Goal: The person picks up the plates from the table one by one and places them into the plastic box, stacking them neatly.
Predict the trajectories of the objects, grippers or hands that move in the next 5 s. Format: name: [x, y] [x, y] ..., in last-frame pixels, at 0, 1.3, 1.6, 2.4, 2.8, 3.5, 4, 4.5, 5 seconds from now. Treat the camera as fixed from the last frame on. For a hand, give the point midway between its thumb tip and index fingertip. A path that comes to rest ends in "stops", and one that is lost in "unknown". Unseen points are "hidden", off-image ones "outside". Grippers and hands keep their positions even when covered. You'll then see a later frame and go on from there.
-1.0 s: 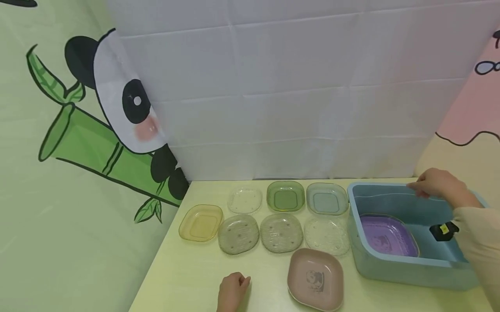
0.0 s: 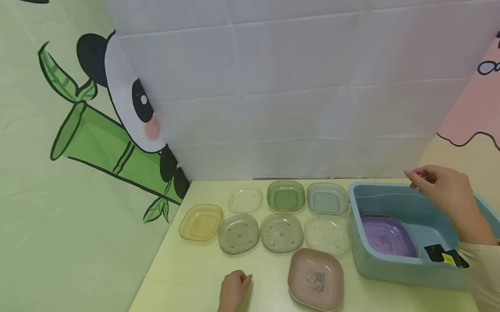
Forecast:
pinkish-brown panda plate: [316, 279] [316, 279] [316, 279] [325, 278] [324, 278] [321, 272] [307, 257] [305, 244] [311, 237]
left hand: [242, 278] [266, 264] [280, 260] [290, 274] [290, 274] [285, 271] [272, 260] [271, 248] [277, 243]
right hand: [398, 175] [375, 211] [376, 214] [379, 217] [379, 219] [380, 220] [377, 221] [359, 221] [332, 238]

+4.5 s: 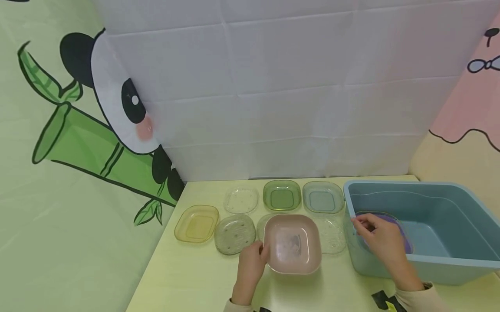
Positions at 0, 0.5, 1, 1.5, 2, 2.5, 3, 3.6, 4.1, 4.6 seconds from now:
pinkish-brown panda plate: [292, 244] [298, 238] [296, 239] [293, 233] [296, 221] [305, 212] [324, 202] [346, 200] [363, 194] [380, 194]
left hand: [259, 249] [264, 244] [262, 246] [260, 242] [254, 256] [250, 263] [249, 264] [249, 265] [255, 262] [256, 262]
right hand: [345, 221] [318, 238] [314, 242] [311, 234] [316, 226] [326, 219] [344, 213] [367, 209] [383, 201] [400, 200]

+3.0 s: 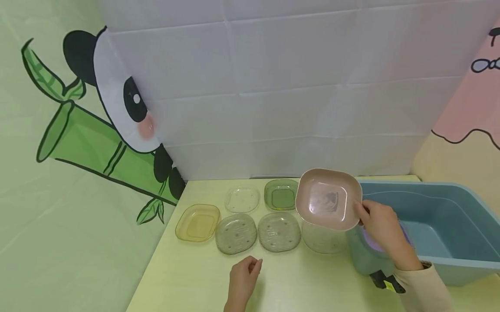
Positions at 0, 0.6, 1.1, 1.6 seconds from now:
pinkish-brown panda plate: [329, 200] [351, 198] [367, 192] [383, 192]
right hand: [349, 211] [372, 207] [387, 199] [403, 198]

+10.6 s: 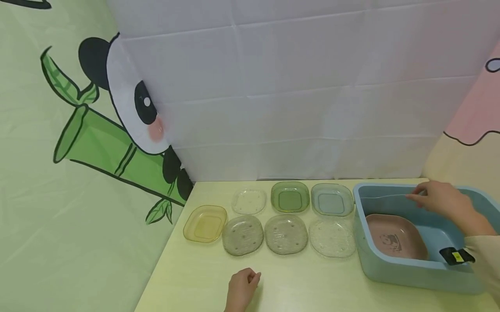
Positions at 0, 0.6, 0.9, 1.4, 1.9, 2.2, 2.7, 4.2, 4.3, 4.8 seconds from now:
translucent yellow plate: [205, 224] [205, 224] [205, 224] [205, 224] [205, 224] [205, 224] [206, 224] [201, 213] [203, 213] [222, 215]
left hand: [252, 276] [252, 276] [251, 274] [240, 265] [214, 249] [202, 241] [197, 241] [189, 234] [189, 234] [198, 233]
right hand: [399, 196] [404, 203] [395, 208] [383, 213] [390, 215] [392, 216] [396, 216] [396, 220] stops

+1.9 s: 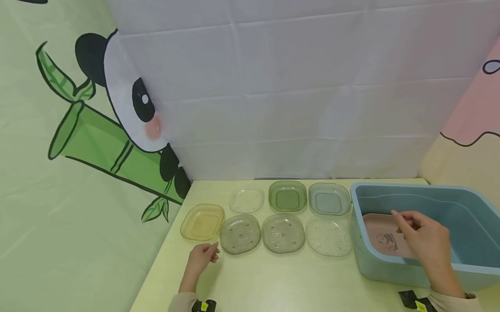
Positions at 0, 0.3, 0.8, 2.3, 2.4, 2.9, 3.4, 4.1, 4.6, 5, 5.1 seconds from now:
translucent yellow plate: [202, 223] [202, 223] [202, 222] [198, 212] [200, 212] [219, 213] [226, 214] [250, 224] [267, 229] [280, 231] [283, 233]
left hand: [211, 248] [198, 240] [194, 240] [185, 233] [186, 232] [195, 232] [201, 230] [220, 236] [234, 237] [245, 239] [247, 239]

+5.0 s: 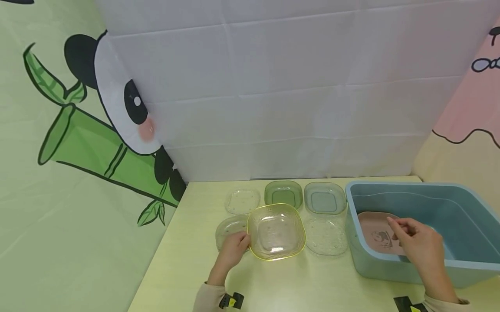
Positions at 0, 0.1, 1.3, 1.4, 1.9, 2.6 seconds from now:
translucent yellow plate: [276, 231] [280, 233] [301, 232] [300, 232] [299, 233] [296, 237]
left hand: [242, 240] [244, 240] [264, 238] [263, 239] [262, 240] [259, 243]
right hand: [381, 221] [380, 221] [350, 219] [343, 223] [323, 234] [318, 240]

